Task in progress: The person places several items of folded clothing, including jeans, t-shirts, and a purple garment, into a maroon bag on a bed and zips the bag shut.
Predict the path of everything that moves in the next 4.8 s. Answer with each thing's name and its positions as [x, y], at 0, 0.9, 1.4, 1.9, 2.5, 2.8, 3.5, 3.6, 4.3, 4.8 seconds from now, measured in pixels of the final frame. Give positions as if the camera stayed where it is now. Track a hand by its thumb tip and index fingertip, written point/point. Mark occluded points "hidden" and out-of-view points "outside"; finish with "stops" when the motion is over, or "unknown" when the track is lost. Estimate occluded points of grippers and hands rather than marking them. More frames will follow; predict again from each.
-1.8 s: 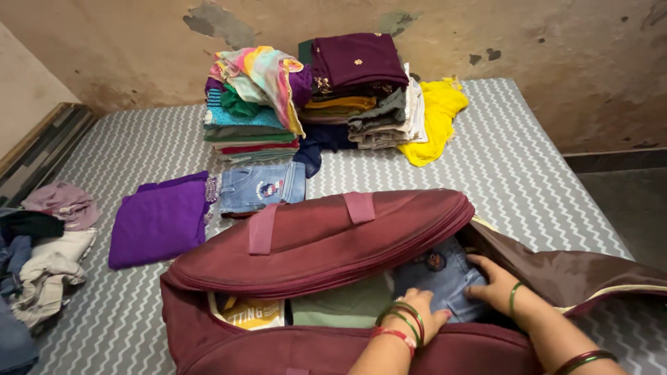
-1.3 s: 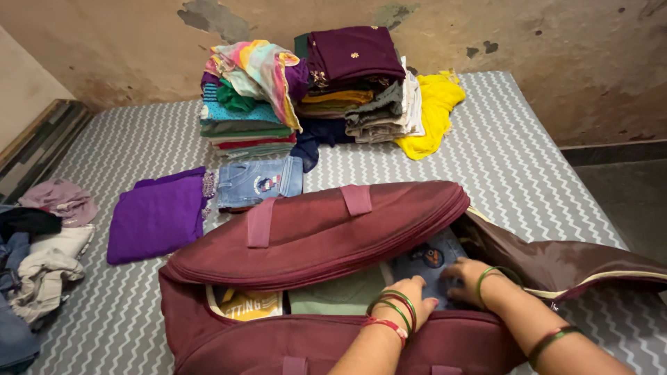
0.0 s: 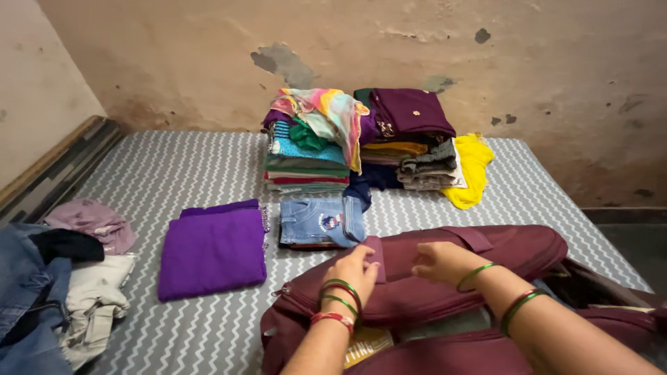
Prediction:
light blue jeans with embroidered print: [321, 221] [321, 221] [321, 221] [321, 221] [316, 210] [308, 186] [385, 221] [426, 263] [428, 309] [440, 336]
left hand: [377, 267]/[372, 254] [337, 233]/[333, 228] [341, 247]/[331, 241] [328, 249]/[316, 244] [320, 236]/[314, 230] [295, 204]/[267, 193] [351, 202]/[347, 191] [375, 217]/[374, 206] [389, 281]/[378, 274] [378, 300]/[377, 329]
right hand: [415, 271]/[418, 266] [387, 231]/[389, 226] [371, 245]/[377, 235] [359, 238]/[368, 245] [343, 217]/[344, 202] [331, 188]/[318, 171] [422, 173]/[411, 157] [452, 186]/[437, 168] [437, 265]/[423, 284] [436, 318]/[433, 321]

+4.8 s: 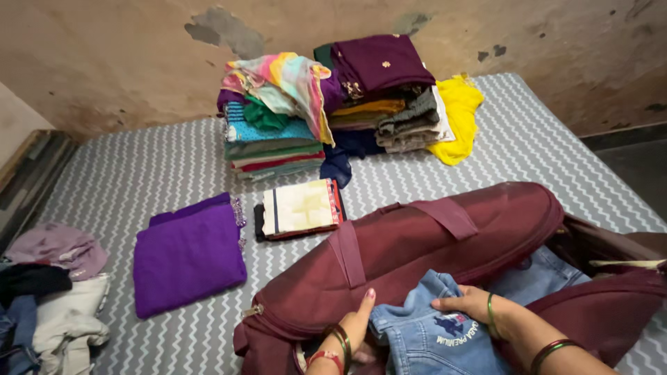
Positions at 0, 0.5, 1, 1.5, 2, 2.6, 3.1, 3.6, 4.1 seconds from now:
maroon duffel bag: [438, 281] [434, 279] [430, 268] [436, 270] [442, 283] [436, 270] stops
light blue jeans with embroidered print: [438, 333] [441, 339] [415, 290] [416, 298] [430, 323] stops
left hand: [369, 291]/[375, 319] [357, 249]/[359, 234] [346, 233]/[337, 207] [362, 252]/[350, 223] [388, 318]/[374, 280] [375, 301]/[371, 284] [327, 265]/[325, 256] [319, 229]/[309, 220] [323, 236]/[312, 204]
right hand: [434, 304]/[432, 304] [441, 310]/[436, 310] [413, 240]/[427, 220] [447, 302]/[469, 295] [473, 363]/[483, 354] [439, 284]/[457, 286] [386, 242]/[394, 238] [352, 205]/[353, 205] [340, 217]/[345, 228]

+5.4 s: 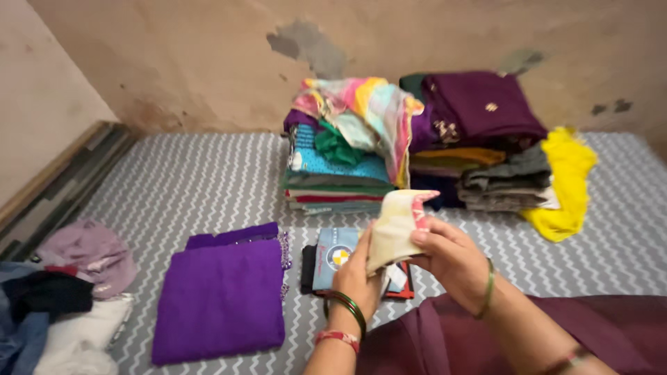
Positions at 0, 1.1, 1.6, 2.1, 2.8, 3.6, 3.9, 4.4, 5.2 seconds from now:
maroon duffel bag: [532, 339] [532, 339] [487, 374] outside [503, 363] [503, 351] stops
cream t-shirt with red and navy trim: [398, 229] outside outside outside outside outside stops
left hand: [381, 267]/[371, 220] outside outside outside outside/[447, 374] outside outside outside outside/[431, 366]
right hand: [421, 235]/[403, 226] outside outside outside [523, 348]/[505, 339] outside outside outside [530, 356]/[521, 341]

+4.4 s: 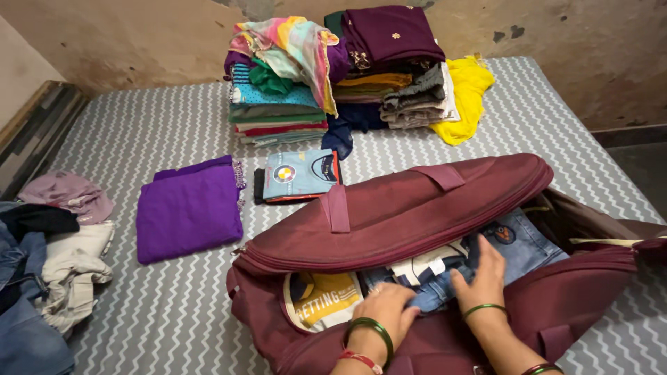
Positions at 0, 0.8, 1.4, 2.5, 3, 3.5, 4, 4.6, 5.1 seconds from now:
light blue t-shirt with round logo: [300, 173] [300, 173] [300, 173] [300, 173] [300, 173] [303, 173] [304, 177] [314, 150] [340, 174]
left hand: [416, 312]/[414, 297] [332, 225]/[331, 217] [302, 197]/[297, 197] [312, 212]/[298, 192] [312, 212]/[299, 193] [288, 191]/[275, 184] [284, 193]/[275, 198] [330, 183]/[320, 177] [357, 212]/[354, 197]
right hand: [451, 273]/[479, 237] [394, 203]/[390, 196] [343, 177]/[344, 177] [337, 191]/[351, 195] [338, 196]/[350, 187] [340, 197]/[353, 189] [339, 197]/[353, 189] [334, 157]/[336, 160] [358, 166]/[356, 170]

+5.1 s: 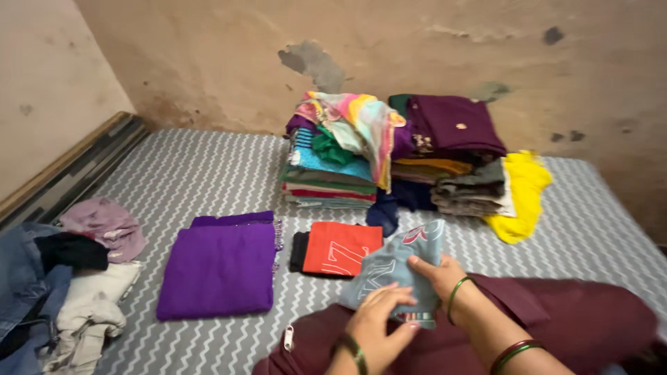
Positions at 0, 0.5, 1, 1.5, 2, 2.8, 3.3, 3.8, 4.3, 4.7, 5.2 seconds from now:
maroon duffel bag: [469, 333] [469, 333] [474, 365] [483, 374] outside outside [484, 372] outside outside [495, 374] [473, 364]
light blue t-shirt with round logo: [398, 273] outside outside outside outside outside outside outside outside outside outside
left hand: [416, 325]/[412, 303] outside/[342, 358] outside outside/[327, 329] outside outside outside outside outside outside/[353, 350] [323, 353]/[324, 356]
right hand: [411, 260]/[408, 262] [465, 334]/[456, 328] outside outside [407, 374]/outside [387, 351]/[381, 352] [373, 350]/[365, 351] outside/[366, 367] outside outside [385, 357]/[394, 373]

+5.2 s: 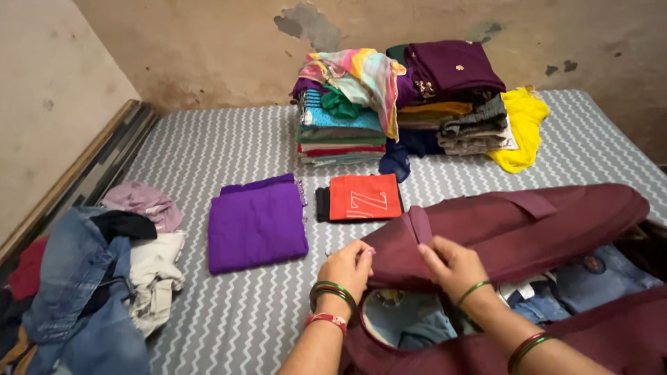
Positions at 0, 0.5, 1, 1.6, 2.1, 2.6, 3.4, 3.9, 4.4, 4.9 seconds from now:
maroon duffel bag: [511, 286] [511, 286] [511, 286] [511, 286] [511, 286] [511, 286] [511, 286] [511, 286] [425, 274] [471, 273]
orange t-shirt with white lettering: [365, 197] [365, 197] [365, 197] [365, 197] [366, 193] [350, 177] [572, 221] [616, 256] [620, 261] [627, 270]
left hand: [370, 251]/[370, 255] [341, 220]/[340, 223] [359, 208]/[350, 194] [370, 223]/[356, 205] [371, 225]/[356, 209] [318, 188]/[342, 183] [528, 220]/[524, 193] [563, 260]/[557, 247] [547, 237]/[544, 213] [569, 272]/[568, 254]
right hand: [420, 251]/[428, 264] [416, 200]/[415, 205] [395, 193]/[398, 194] [395, 200]/[406, 195] [387, 198]/[396, 198] [368, 195]/[351, 193] [574, 262]/[543, 265] [598, 290]/[568, 290] [601, 301]/[573, 297] [586, 314]/[586, 311]

